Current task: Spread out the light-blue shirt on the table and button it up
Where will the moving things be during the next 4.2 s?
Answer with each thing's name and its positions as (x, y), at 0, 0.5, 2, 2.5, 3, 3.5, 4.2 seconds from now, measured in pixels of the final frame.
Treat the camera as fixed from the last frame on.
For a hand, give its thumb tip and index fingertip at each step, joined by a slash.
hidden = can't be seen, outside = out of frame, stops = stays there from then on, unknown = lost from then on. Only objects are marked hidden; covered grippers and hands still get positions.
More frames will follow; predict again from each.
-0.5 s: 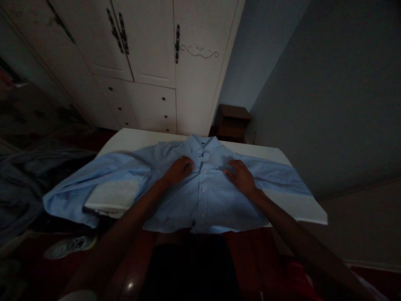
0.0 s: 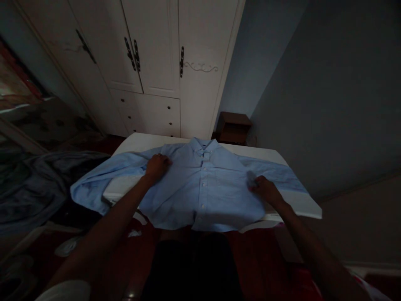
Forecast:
left hand: (169, 161)/(168, 162) (168, 159)/(166, 158) (205, 178)/(200, 177) (198, 156)/(200, 158) (197, 158)/(201, 161) (201, 158)/(204, 159) (201, 157)/(205, 158)
right hand: (250, 188)/(255, 183) (255, 186)/(259, 177) (216, 163)/(206, 155) (208, 156)/(199, 156) (208, 160)/(205, 162) stops

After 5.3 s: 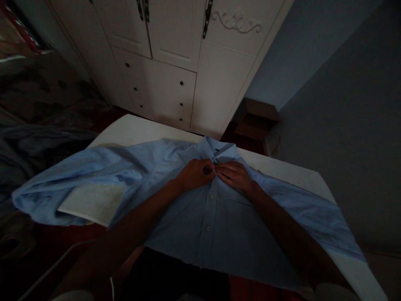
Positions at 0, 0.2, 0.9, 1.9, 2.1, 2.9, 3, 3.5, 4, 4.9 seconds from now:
left hand: (215, 175)/(214, 172) (218, 183)/(216, 168) (214, 178)/(215, 166) (213, 174)/(214, 164) (213, 174)/(216, 168) (212, 172)/(213, 170) (213, 172)/(214, 170) (214, 174)/(216, 171) (213, 171)/(213, 174) (210, 172)/(210, 174)

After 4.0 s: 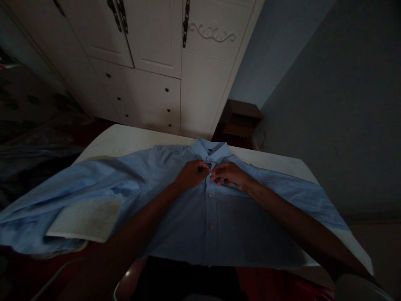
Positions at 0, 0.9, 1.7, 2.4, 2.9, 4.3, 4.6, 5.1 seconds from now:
left hand: (209, 170)/(210, 173) (206, 172)/(206, 173) (195, 160)/(195, 152) (186, 153)/(187, 148) (188, 152)/(188, 144) (205, 154)/(208, 153) (206, 156)/(209, 155) (207, 156)/(208, 158)
right hand: (211, 174)/(212, 175) (211, 173)/(212, 174) (234, 162)/(234, 154) (245, 166)/(247, 171) (224, 160)/(208, 152) (212, 158)/(210, 159) (213, 159)/(211, 160) (215, 160)/(210, 158)

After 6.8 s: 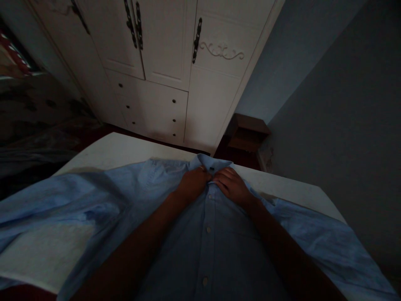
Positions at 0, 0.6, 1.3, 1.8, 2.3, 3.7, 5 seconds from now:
left hand: (206, 179)/(209, 183) (207, 176)/(211, 179) (210, 176)/(215, 178) (209, 179)/(215, 178) (211, 181)/(213, 174) (212, 182)/(213, 179) (216, 180)/(218, 181)
right hand: (215, 182)/(211, 183) (216, 181)/(211, 184) (218, 183)/(213, 184) (216, 182)/(212, 182) (217, 179)/(214, 180) (218, 176)/(215, 179) (226, 175)/(222, 179)

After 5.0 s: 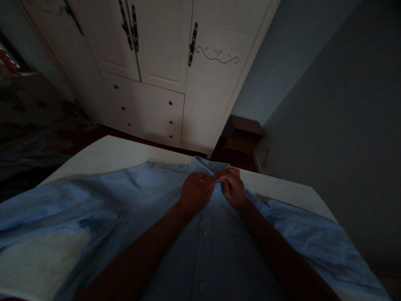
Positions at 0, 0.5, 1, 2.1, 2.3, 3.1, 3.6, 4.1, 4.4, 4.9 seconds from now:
left hand: (213, 183)/(214, 184) (214, 181)/(213, 187) (214, 181)/(212, 189) (207, 179)/(206, 178) stops
right hand: (222, 177)/(218, 182) (222, 178)/(218, 182) (222, 177)/(216, 180) (212, 177)/(211, 173) (213, 177)/(213, 170) (213, 185)/(212, 184) (216, 184)/(209, 178) (214, 181)/(211, 181) (212, 179)/(210, 180) (212, 178)/(210, 178)

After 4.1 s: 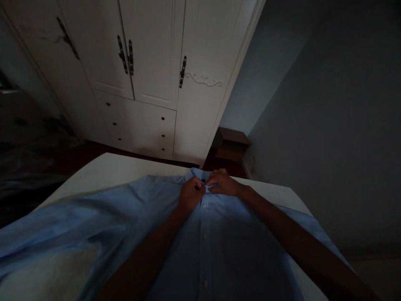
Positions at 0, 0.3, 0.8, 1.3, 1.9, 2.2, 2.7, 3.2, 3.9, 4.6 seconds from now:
right hand: (210, 189)/(207, 189) (209, 187)/(207, 188) (208, 186)/(206, 187) (208, 187)/(203, 182) (209, 193)/(207, 196) (204, 192)/(207, 196) (205, 193)/(204, 197) (205, 190)/(209, 189) (205, 192)/(205, 189) (204, 188)/(204, 189)

